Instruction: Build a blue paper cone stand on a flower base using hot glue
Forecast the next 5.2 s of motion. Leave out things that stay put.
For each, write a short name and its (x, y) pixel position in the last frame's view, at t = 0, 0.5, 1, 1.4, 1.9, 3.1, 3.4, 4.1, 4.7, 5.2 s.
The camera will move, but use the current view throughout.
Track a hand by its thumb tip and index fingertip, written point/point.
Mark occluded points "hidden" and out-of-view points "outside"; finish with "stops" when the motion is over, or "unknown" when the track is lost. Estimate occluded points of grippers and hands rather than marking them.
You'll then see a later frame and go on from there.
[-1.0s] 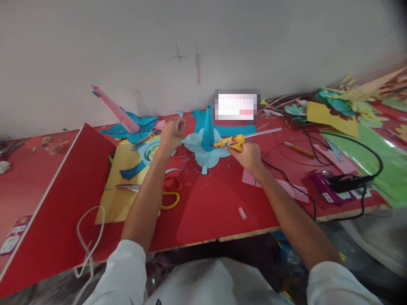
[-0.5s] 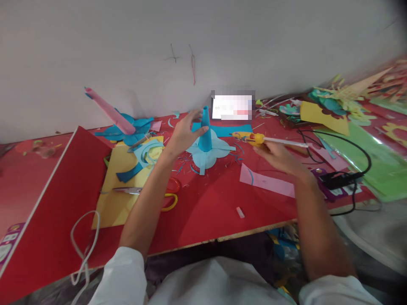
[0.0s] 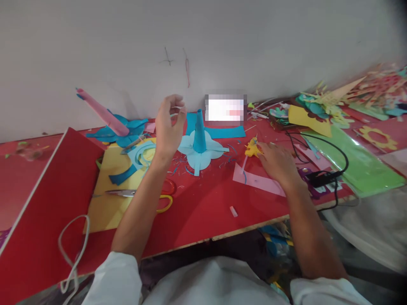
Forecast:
blue paper cone on light blue flower base: (200, 142) (200, 143) (196, 135) (168, 119) (193, 131) (200, 150) (199, 147) (201, 145) (194, 137) (192, 142)
pale glue stick: hidden hidden hidden hidden hidden (173, 144) (184, 150) (221, 171) (238, 189) (228, 159)
left hand: (186, 109)/(184, 98) (203, 135)/(200, 112) (197, 129)/(197, 110) (162, 105)/(155, 94) (193, 117)/(192, 113) (166, 145)/(166, 145) unknown
right hand: (259, 153)/(255, 146) (219, 146)/(214, 146) (218, 156)/(212, 155) (223, 150)/(218, 150) (223, 150)/(218, 150) (203, 154)/(203, 144) (202, 151)/(203, 140) (217, 174)/(210, 166) (232, 186)/(227, 180) (231, 165)/(222, 156)

